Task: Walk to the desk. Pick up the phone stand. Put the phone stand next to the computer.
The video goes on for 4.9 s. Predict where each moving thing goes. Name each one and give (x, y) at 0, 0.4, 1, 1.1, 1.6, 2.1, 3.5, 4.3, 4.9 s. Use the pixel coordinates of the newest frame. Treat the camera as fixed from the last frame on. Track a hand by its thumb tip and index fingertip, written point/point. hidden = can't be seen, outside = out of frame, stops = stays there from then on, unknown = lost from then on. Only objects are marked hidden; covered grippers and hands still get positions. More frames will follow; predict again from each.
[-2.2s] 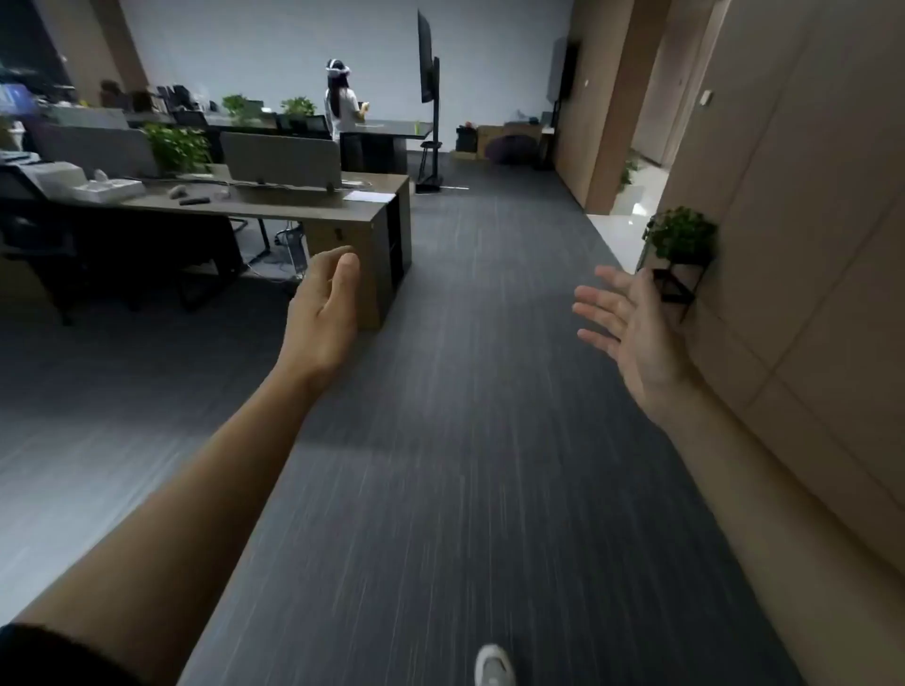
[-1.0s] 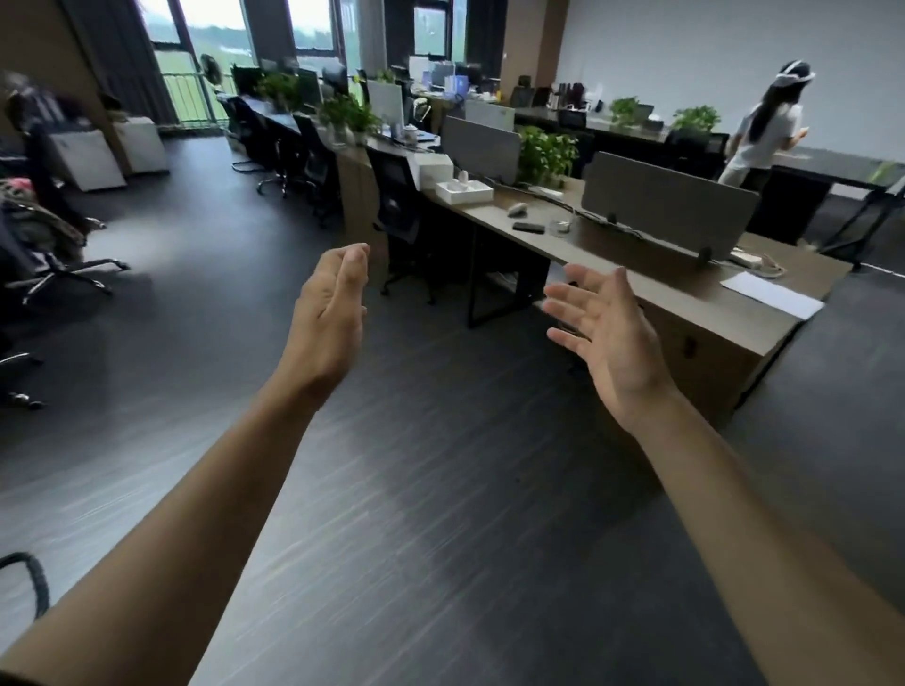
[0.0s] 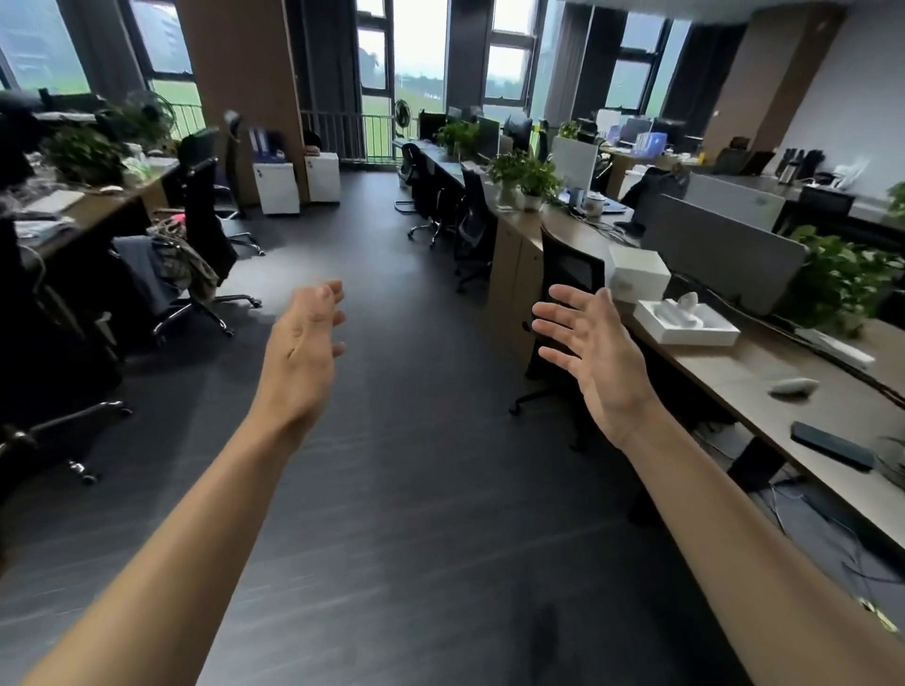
silver folding phone stand: hidden (504, 207) (504, 207) (504, 207) (504, 207) hidden (506, 208) (496, 171) (465, 125)
left hand: (318, 287)/(344, 280) (369, 180)/(380, 186) (374, 137)/(379, 142) (370, 135)/(375, 140) (378, 127)/(381, 131) (415, 121)/(420, 125) (508, 205)/(509, 203) (498, 169)/(499, 167) (466, 126)/(469, 123)
right hand: (602, 288)/(549, 290) (509, 191)/(487, 196) (455, 144)/(444, 148) (447, 141)/(437, 145) (437, 132)/(430, 134) (462, 128)/(459, 131) (512, 209)/(511, 209) (501, 172)/(503, 174) (473, 126)/(472, 128)

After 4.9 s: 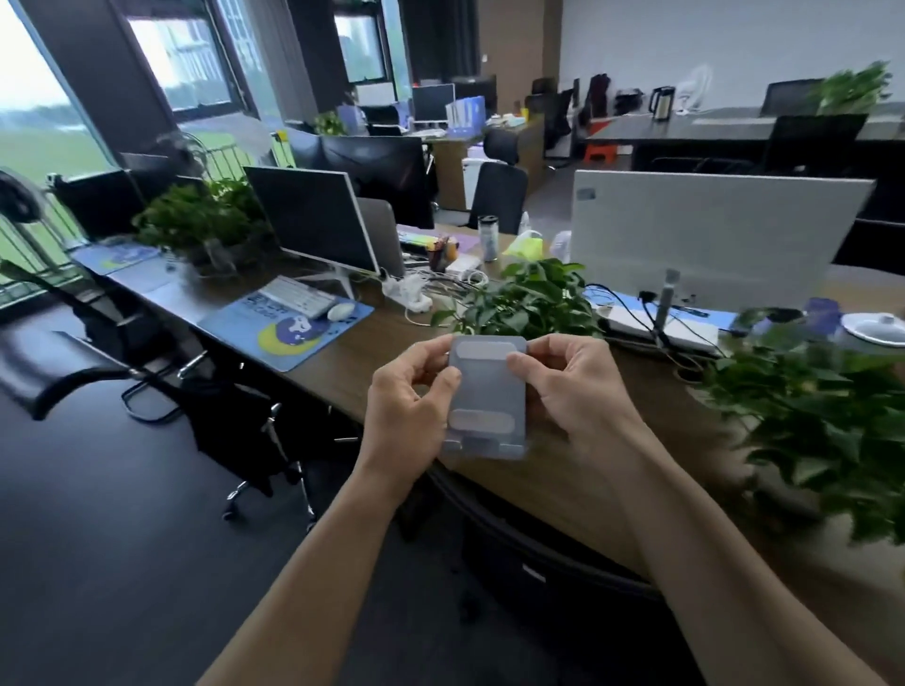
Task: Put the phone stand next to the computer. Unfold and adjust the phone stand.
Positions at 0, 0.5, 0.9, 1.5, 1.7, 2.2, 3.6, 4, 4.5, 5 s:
silver folding phone stand: (486, 396) (316, 279) (308, 267) (352, 299) (367, 312) (374, 316) (374, 301) (372, 293) stops
left hand: (453, 368)/(460, 339) (299, 297)/(310, 274) (305, 290)/(313, 264) (344, 314)/(357, 300) (356, 322)/(370, 309) (364, 324)/(378, 309) (368, 325)/(380, 306) (365, 323)/(381, 303) (365, 289)/(376, 295) (369, 294)/(377, 302)
right hand: (505, 352)/(509, 364) (342, 276)/(344, 286) (334, 270)/(336, 276) (365, 295)/(365, 301) (378, 307)/(377, 312) (383, 309)/(384, 311) (370, 298)/(380, 278) (357, 284)/(387, 268) (388, 287)/(374, 297) (386, 291)/(374, 300)

